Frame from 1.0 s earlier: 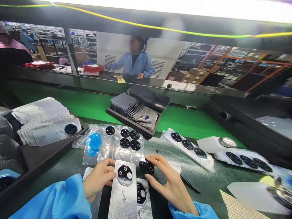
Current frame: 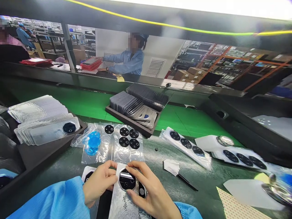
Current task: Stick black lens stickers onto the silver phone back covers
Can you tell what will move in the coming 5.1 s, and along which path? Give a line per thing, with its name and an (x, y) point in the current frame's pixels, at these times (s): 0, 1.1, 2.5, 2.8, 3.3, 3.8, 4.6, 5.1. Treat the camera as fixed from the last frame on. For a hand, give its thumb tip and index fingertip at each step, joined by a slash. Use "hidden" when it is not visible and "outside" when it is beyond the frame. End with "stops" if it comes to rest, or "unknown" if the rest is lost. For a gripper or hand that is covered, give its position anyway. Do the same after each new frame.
silver phone back cover: (124, 196) (124, 197) (117, 200) (117, 202) (115, 202) (113, 204) (114, 202) (117, 201)
black round lens sticker: (127, 179) (127, 180) (124, 181) (124, 181) (123, 182) (121, 184) (120, 179) (122, 178)
left hand: (123, 178)/(122, 170) (123, 178)/(122, 171) (125, 180)/(124, 169) (126, 177)/(124, 171) (124, 173)/(125, 170) (124, 170)/(115, 173) (128, 189)/(123, 174) (126, 182)/(127, 171)
right hand: (133, 188)/(125, 169) (132, 189)/(124, 170) (122, 195)/(123, 173) (122, 197)/(125, 175) (122, 197)/(126, 175) (121, 198)/(124, 177) (131, 173)/(126, 170) (133, 170)/(127, 169)

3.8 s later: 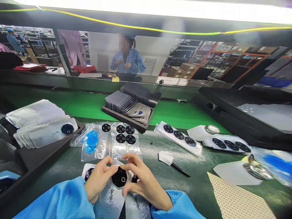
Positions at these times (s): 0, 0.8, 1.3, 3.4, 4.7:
silver phone back cover: (113, 195) (113, 193) (115, 191) (53, 135) (53, 135)
silver phone back cover: (137, 205) (137, 205) (137, 205) (137, 205) (127, 194)
black round lens sticker: (119, 176) (118, 173) (120, 171) (68, 130) (68, 130)
left hand: (120, 163)/(113, 167) (125, 180)/(120, 168) (122, 173)/(123, 165) (96, 168)/(98, 154) (129, 190)/(125, 174)
right hand: (119, 188)/(121, 169) (127, 164)/(123, 163) (129, 162)/(124, 162) (143, 153)/(140, 157) (129, 143)/(130, 136)

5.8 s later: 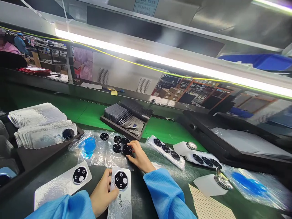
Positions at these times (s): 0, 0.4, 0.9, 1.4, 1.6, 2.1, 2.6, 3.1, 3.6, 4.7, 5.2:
silver phone back cover: (120, 195) (123, 197) (127, 193) (127, 195) (127, 195) (127, 195) (128, 195) (128, 196) (128, 197) (120, 204) (119, 200)
black round lens sticker: (127, 150) (140, 165) (140, 171) (140, 170) (139, 170) (137, 172) (128, 181) (128, 182) (128, 182) (125, 185) (123, 181)
left hand: (122, 191)/(118, 176) (123, 188)/(122, 174) (128, 183)/(125, 176) (125, 183)/(123, 174) (124, 183)/(123, 173) (125, 184)/(124, 173) (130, 182)/(127, 175) (129, 185)/(127, 175) (129, 184)/(127, 175) (122, 177)/(121, 184) (121, 171)/(122, 176)
right hand: (129, 156)/(127, 146) (140, 171)/(139, 160) (140, 176)/(139, 165) (140, 176)/(138, 166) (140, 176)/(137, 166) (138, 178)/(136, 166) (133, 190)/(129, 174) (133, 191)/(129, 175) (132, 191)/(129, 175) (123, 197)/(128, 179) (132, 174)/(127, 169)

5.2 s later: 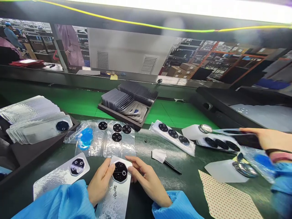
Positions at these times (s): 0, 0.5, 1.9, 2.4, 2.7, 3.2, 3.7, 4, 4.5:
silver phone back cover: (115, 192) (115, 191) (79, 152) (49, 131) (49, 133) (46, 132) stops
silver phone back cover: (61, 177) (61, 177) (61, 177) (61, 177) (61, 177) (63, 179) (63, 181) (63, 181) (61, 186)
black round lens sticker: (120, 172) (119, 171) (95, 147) (62, 126) (60, 130) stops
left hand: (116, 163)/(119, 167) (127, 178)/(122, 166) (79, 154)/(83, 152) (56, 128)/(56, 126) (56, 132)/(55, 125) (58, 188)/(65, 164) (59, 189)/(66, 164) (60, 190)/(67, 167) (61, 188)/(64, 174)

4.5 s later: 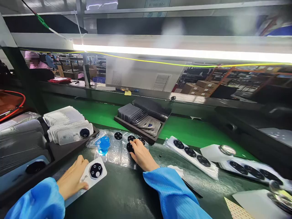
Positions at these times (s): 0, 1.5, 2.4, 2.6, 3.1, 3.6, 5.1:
silver phone back cover: (83, 182) (137, 164) (136, 167) (136, 167) (136, 166) (138, 169) (145, 185)
black round lens sticker: (130, 148) (159, 161) (159, 163) (158, 163) (158, 163) (160, 162) (148, 169)
left hand: (85, 183)/(87, 171) (140, 158)/(136, 155) (137, 158)/(136, 155) (138, 158)/(135, 154) (139, 156)/(136, 153) (141, 160)/(138, 156) (148, 173)/(146, 170)
right hand: (133, 153)/(128, 143) (160, 165)/(160, 155) (159, 167)/(160, 157) (159, 167)/(159, 156) (158, 167)/(159, 157) (160, 166)/(160, 156) (151, 176)/(147, 162)

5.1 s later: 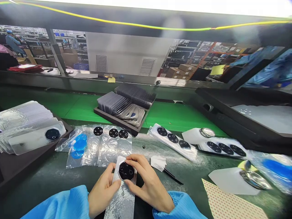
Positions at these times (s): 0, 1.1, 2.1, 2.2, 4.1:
silver phone back cover: (121, 192) (119, 195) (115, 195) (114, 196) (31, 142)
black round lens sticker: (126, 171) (125, 174) (121, 172) (120, 173) (48, 138)
left hand: (126, 178)/(125, 172) (122, 173)/(122, 176) (123, 170)/(122, 172) (127, 178)/(123, 170) (37, 141)/(44, 131)
right hand: (130, 178)/(125, 164) (122, 183)/(123, 166) (130, 166)/(126, 165) (129, 167)/(126, 166) (125, 183)/(117, 180)

